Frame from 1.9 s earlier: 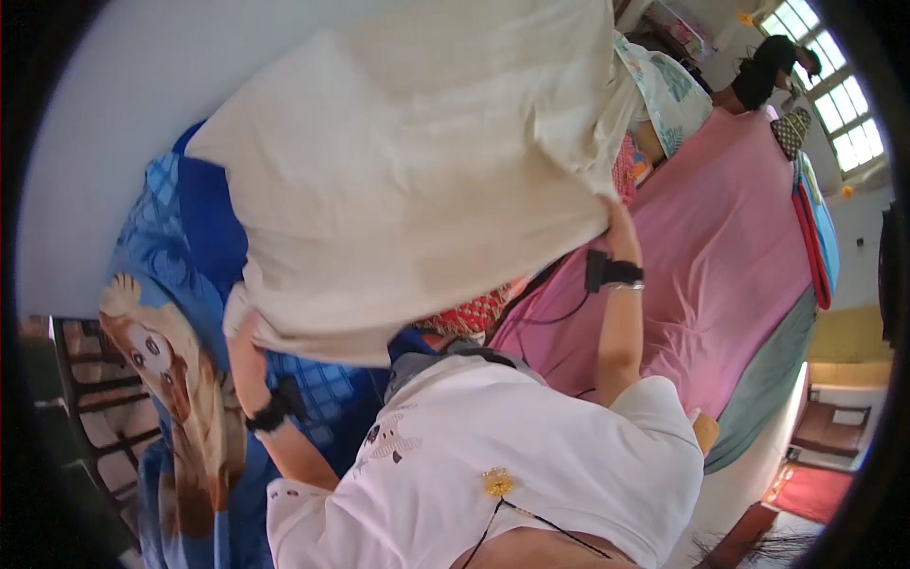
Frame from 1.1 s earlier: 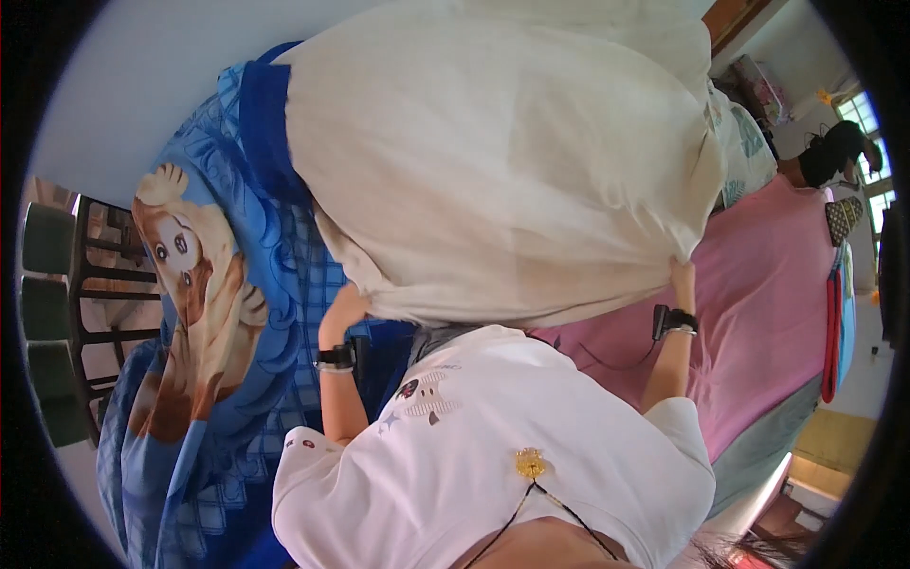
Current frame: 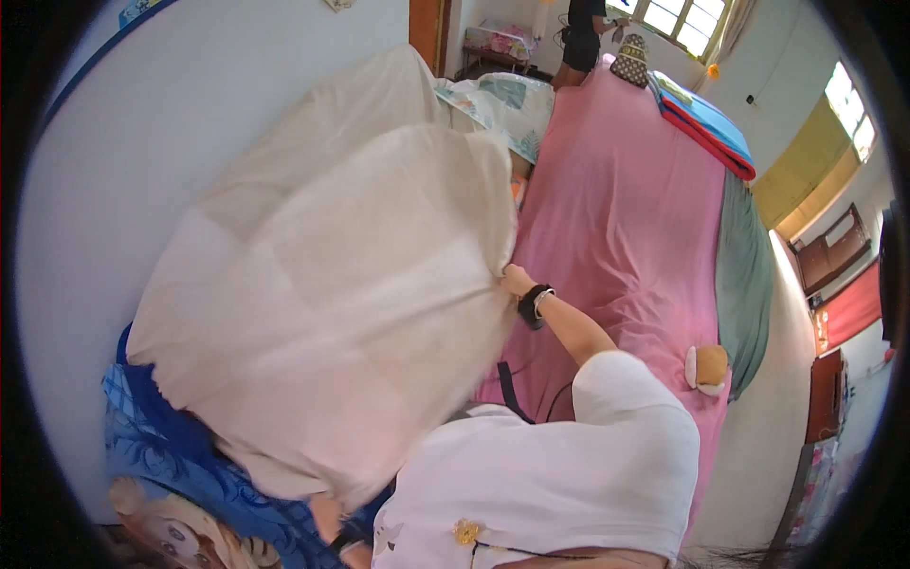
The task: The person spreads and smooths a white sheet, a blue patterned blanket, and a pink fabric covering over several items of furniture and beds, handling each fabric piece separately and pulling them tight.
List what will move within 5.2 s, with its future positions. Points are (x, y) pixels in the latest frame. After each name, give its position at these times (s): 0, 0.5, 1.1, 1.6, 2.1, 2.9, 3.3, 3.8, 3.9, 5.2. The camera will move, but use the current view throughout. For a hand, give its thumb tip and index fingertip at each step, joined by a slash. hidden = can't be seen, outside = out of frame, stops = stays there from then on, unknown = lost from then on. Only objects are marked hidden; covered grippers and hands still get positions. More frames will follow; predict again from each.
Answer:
large off-white sheet: (334, 277) (324, 311) (316, 328) (317, 348) (326, 348) (333, 340) (333, 340) (341, 337) (346, 349) (332, 363)
left hand: (258, 496)/(250, 489) (332, 498)/(324, 498) (301, 496)/(289, 501) (307, 511)/(307, 512) (312, 508)/(316, 518) (332, 552)/(330, 553) (321, 536)/(320, 536) (327, 521)/(325, 525) (332, 526)/(328, 532) (403, 496)/(404, 488)
right hand: (491, 265)/(490, 253) (498, 261)/(501, 261) (484, 241)/(483, 240) (483, 227)/(487, 218) (491, 234)/(501, 240) (502, 309)/(511, 320) (504, 269)/(507, 262) (537, 260)/(540, 262) (549, 273)/(551, 270) (395, 455)/(400, 450)

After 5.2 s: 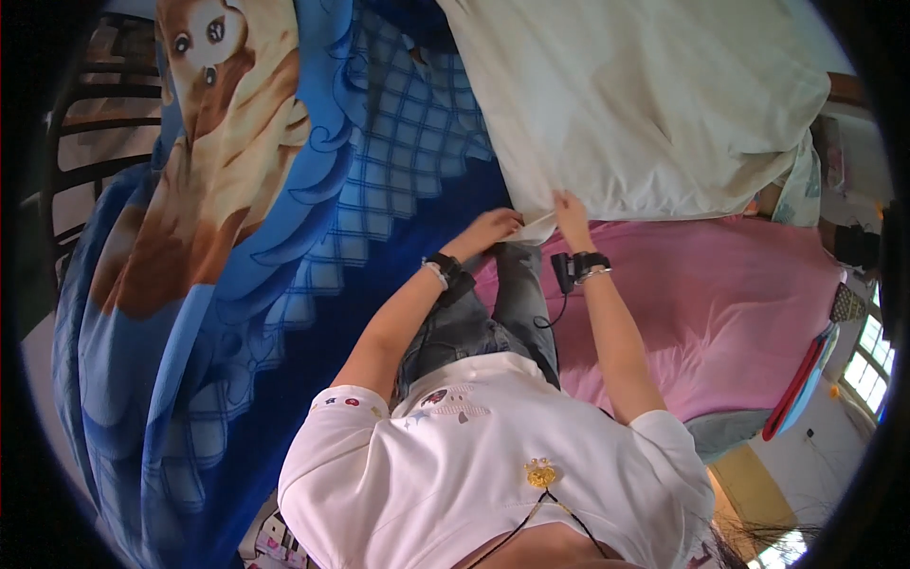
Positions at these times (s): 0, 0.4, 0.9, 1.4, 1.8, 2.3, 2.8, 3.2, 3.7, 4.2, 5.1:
large off-white sheet: (633, 100) (631, 99) (630, 80) (624, 86) (626, 84) (605, 95) (622, 80) (640, 32) (630, 9) stops
blue puppy-print blanket: (263, 228) (263, 228) (263, 228) (318, 196) (307, 204) (231, 221) (236, 214) (231, 207) (291, 176) (303, 116) (324, 105)
left hand: (515, 225)/(519, 221) (491, 183)/(482, 169) (505, 206)/(511, 179) (521, 157)/(522, 141) (473, 158)/(474, 152) (323, 174)/(333, 156) (349, 211)/(391, 186) (402, 228)/(420, 241) (467, 198)/(474, 190) (447, 292)/(448, 290) (448, 294)/(443, 291)
right hand: (557, 196)/(559, 198) (589, 215)/(596, 208) (635, 193)/(631, 187) (619, 207)/(616, 200) (642, 214)/(637, 205) (486, 273)/(478, 264) (482, 140)/(452, 157) (467, 49)/(457, 73) outside outside outside

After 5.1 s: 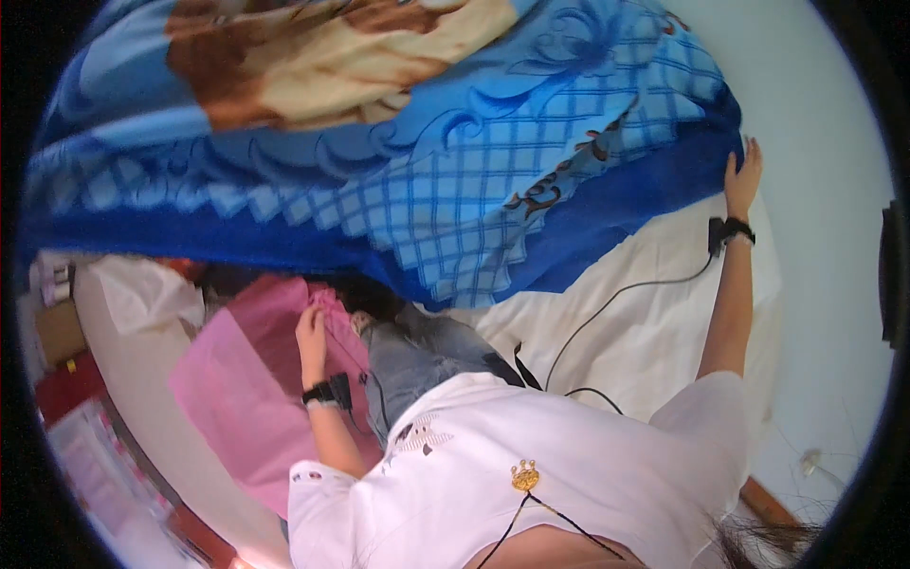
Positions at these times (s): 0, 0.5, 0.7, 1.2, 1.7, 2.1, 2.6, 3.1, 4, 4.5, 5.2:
blue puppy-print blanket: (412, 128) (432, 128) (395, 147) (294, 177) (264, 163) (123, 263) stops
pink sheet: (256, 391) (256, 391) (256, 391) (256, 391) (256, 391) (256, 391) (256, 391) (256, 391) (256, 391) (256, 391) (316, 417)
cream blanket with dark trim: (142, 292) (142, 292) (142, 292) (142, 292) (142, 292) (142, 292) (97, 253) (85, 279) (40, 300) stops
left hand: (320, 314)/(320, 308) (335, 323)/(338, 319) (322, 287)/(311, 283) (276, 233)/(271, 229) (254, 339)/(264, 339) (207, 343)/(204, 339) (152, 240)/(152, 239) (127, 267)/(131, 262) (255, 340)/(259, 335) (184, 309)/(188, 306) (169, 279)/(171, 276)
right hand: (734, 153)/(746, 138) (598, 239)/(603, 222) (505, 260)/(503, 248) (526, 276)/(527, 274) (427, 263)/(429, 262) (279, 252)/(279, 249) (194, 231)/(194, 231) (156, 227)/(156, 219) (136, 317)/(140, 316) (173, 372)/(176, 379) (189, 358)/(191, 355)

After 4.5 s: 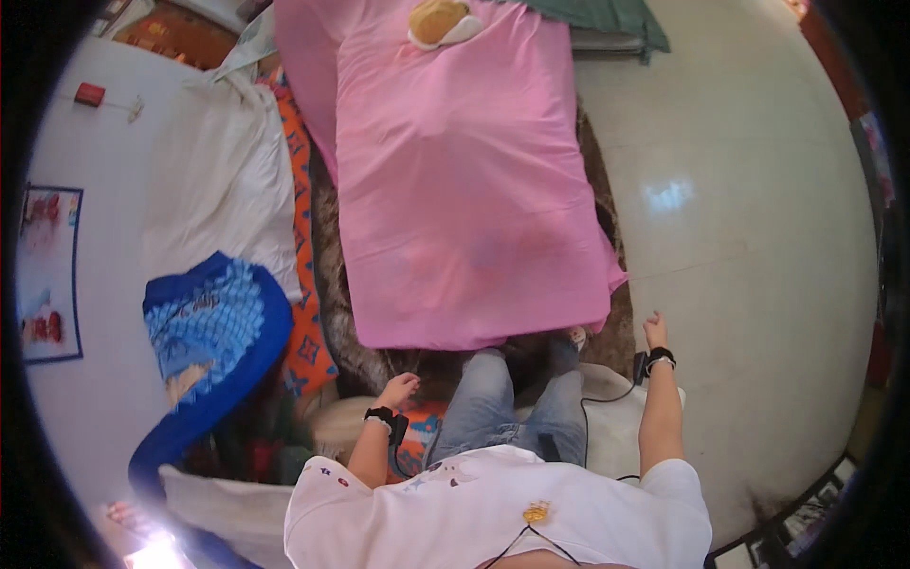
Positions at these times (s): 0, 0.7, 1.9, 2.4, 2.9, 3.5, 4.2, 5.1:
pink sheet: (455, 149) (452, 176) (432, 199) (386, 154) (414, 135) (419, 141) (395, 141) (402, 179)
left hand: (415, 381)/(418, 381) (442, 424)/(446, 423) (402, 332)/(411, 329) (320, 324)/(338, 335) (340, 322)/(361, 305) (292, 312)/(309, 293) (298, 351)/(303, 342) (342, 293)/(360, 294)
right hand: (644, 324)/(655, 310) (623, 322)/(623, 321) (654, 294)/(663, 291) (411, 281)/(406, 274) (278, 318)/(260, 305) (408, 331)/(406, 323) (442, 310)/(435, 304) (343, 384)/(350, 356)

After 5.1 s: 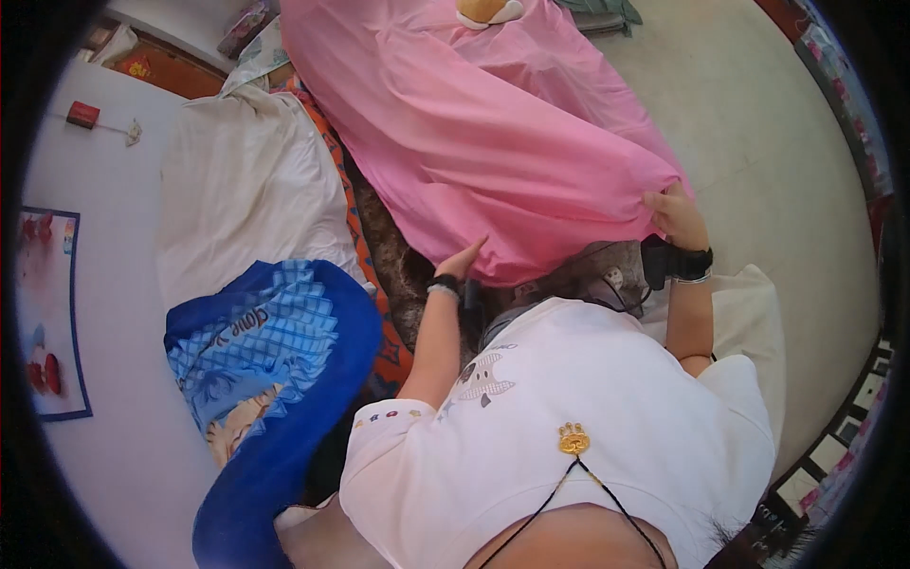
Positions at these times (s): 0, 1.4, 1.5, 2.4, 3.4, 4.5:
pink sheet: (498, 128) (453, 97) (451, 97) (484, 125) (494, 140) (488, 147)
left hand: (464, 242)/(481, 240) (337, 234)/(346, 214) (330, 236)/(339, 213) (291, 246)/(303, 221) (308, 237)/(315, 218) (323, 217)/(335, 197)
right hand: (643, 196)/(633, 174) (601, 219)/(590, 227) (588, 219)/(577, 237) (714, 225)/(713, 222) (651, 501)/(615, 536) (587, 224)/(579, 223)

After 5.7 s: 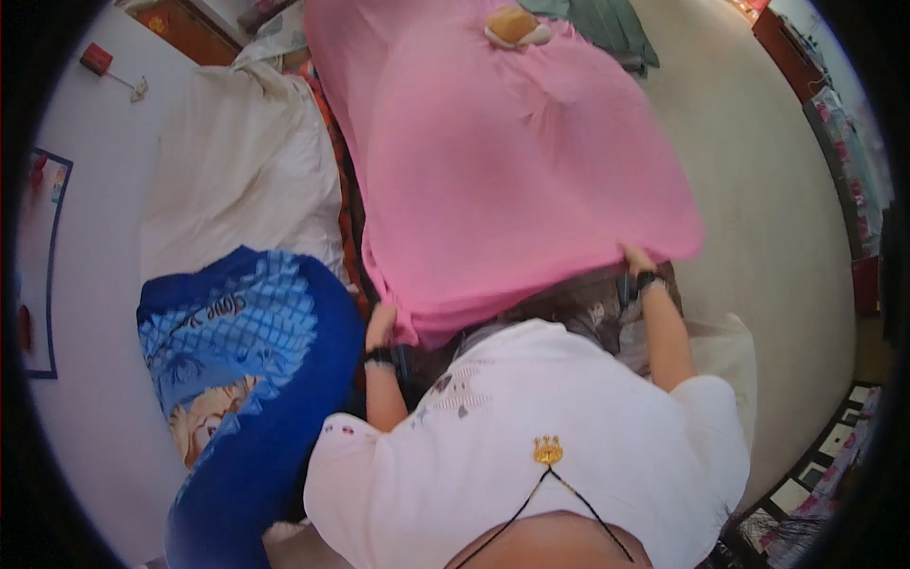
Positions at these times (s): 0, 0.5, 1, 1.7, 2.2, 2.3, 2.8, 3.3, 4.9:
pink sheet: (498, 164) (449, 130) (453, 134) (413, 120) (422, 149) (429, 158) (403, 137) (417, 183) (424, 163)
left hand: (396, 293)/(407, 307) (320, 243)/(336, 229) (352, 278)/(342, 264) (296, 248)/(300, 232) (302, 287)/(316, 279) (317, 319)/(331, 314) (204, 219)/(209, 216) (279, 316)/(277, 316) (266, 275)/(265, 264)
right hand: (615, 250)/(614, 241) (584, 211)/(563, 225) (524, 207)/(483, 213) (594, 218)/(582, 214) (616, 286)/(623, 265) (625, 267)/(613, 262) (660, 146)/(654, 150) (619, 252)/(624, 253) (665, 195)/(655, 192)

